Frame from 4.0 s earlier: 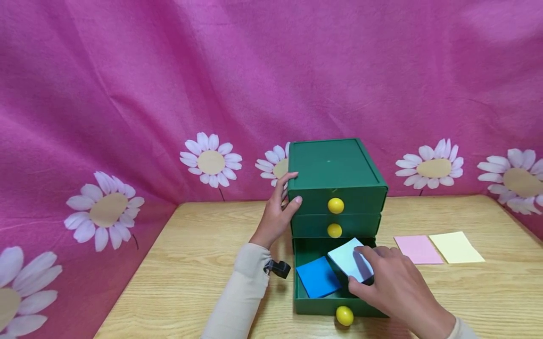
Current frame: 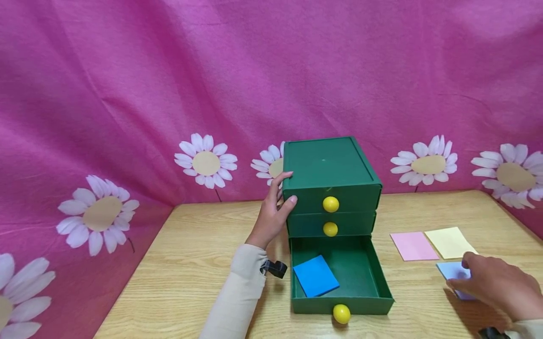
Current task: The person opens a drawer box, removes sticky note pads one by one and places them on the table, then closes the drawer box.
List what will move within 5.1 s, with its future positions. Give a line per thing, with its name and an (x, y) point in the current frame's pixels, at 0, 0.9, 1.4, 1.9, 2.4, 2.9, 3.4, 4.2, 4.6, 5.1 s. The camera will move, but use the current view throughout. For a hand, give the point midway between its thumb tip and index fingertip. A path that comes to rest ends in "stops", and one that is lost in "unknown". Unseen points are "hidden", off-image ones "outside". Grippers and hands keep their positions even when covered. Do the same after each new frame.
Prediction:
right hand: (451, 278) (391, 258) (355, 260) (336, 264) (316, 269) (311, 271) (310, 273) (316, 273) (317, 271) (317, 268)

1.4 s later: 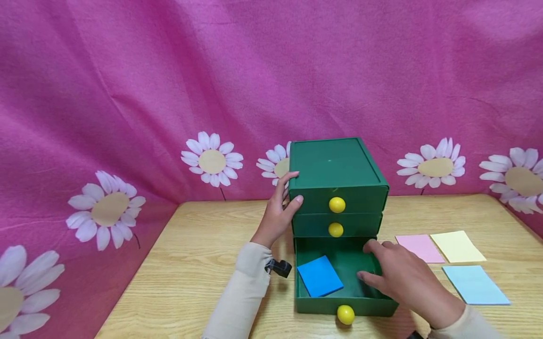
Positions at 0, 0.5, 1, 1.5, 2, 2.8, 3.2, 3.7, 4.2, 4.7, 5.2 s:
dark blue sticky note pad: (320, 276) (320, 276) (320, 276) (316, 276) (316, 276) (320, 274) (320, 273) (318, 268) (320, 262) (329, 262) (348, 265)
right hand: (360, 261) (341, 265) (320, 269) (316, 272) (314, 273) (321, 273) (322, 272) (321, 268) (322, 263) (331, 263) (347, 264)

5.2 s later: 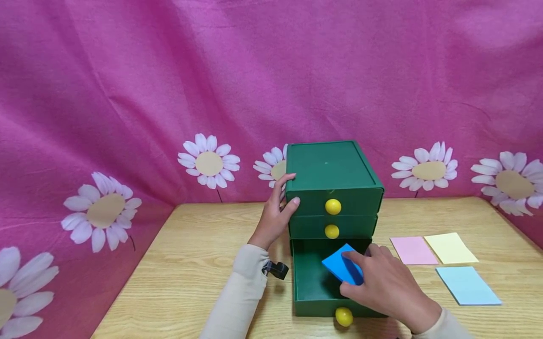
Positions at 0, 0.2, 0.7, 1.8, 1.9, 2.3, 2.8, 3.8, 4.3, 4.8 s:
dark blue sticky note pad: (344, 266) (353, 264) (373, 262) (403, 258) (403, 259) (406, 268) (406, 276) (406, 278) (405, 279) (416, 282)
right hand: (343, 265) (350, 265) (368, 263) (398, 261) (400, 262) (401, 269) (401, 277) (401, 282) (402, 283) (401, 277)

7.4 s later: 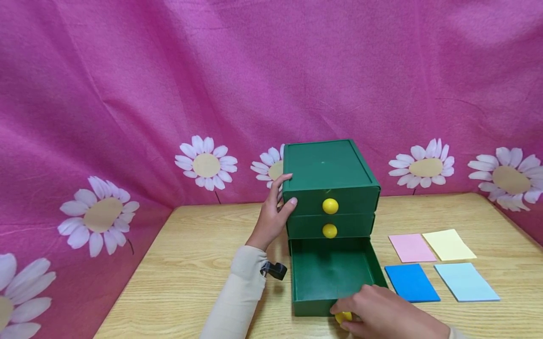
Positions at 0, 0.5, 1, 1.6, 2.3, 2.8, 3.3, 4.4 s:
green drawer with yellow knob: (339, 287) (339, 287) (339, 283) (336, 272) (333, 263) (331, 258) (330, 253) (328, 248)
right hand: (336, 318) (335, 320) (336, 313) (333, 294) (330, 278) (329, 271) (327, 262) (325, 253)

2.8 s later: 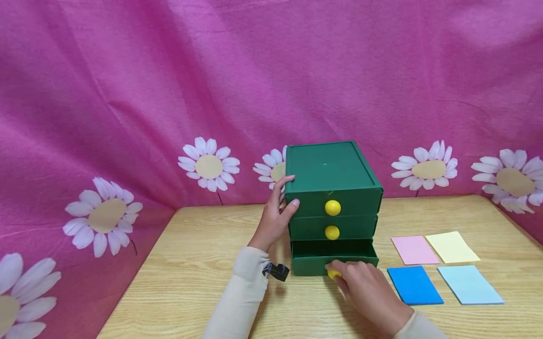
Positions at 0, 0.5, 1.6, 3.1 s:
green drawer with yellow knob: (333, 260) (332, 255) (331, 249) hidden
right hand: (331, 273) (329, 264) (328, 255) unknown

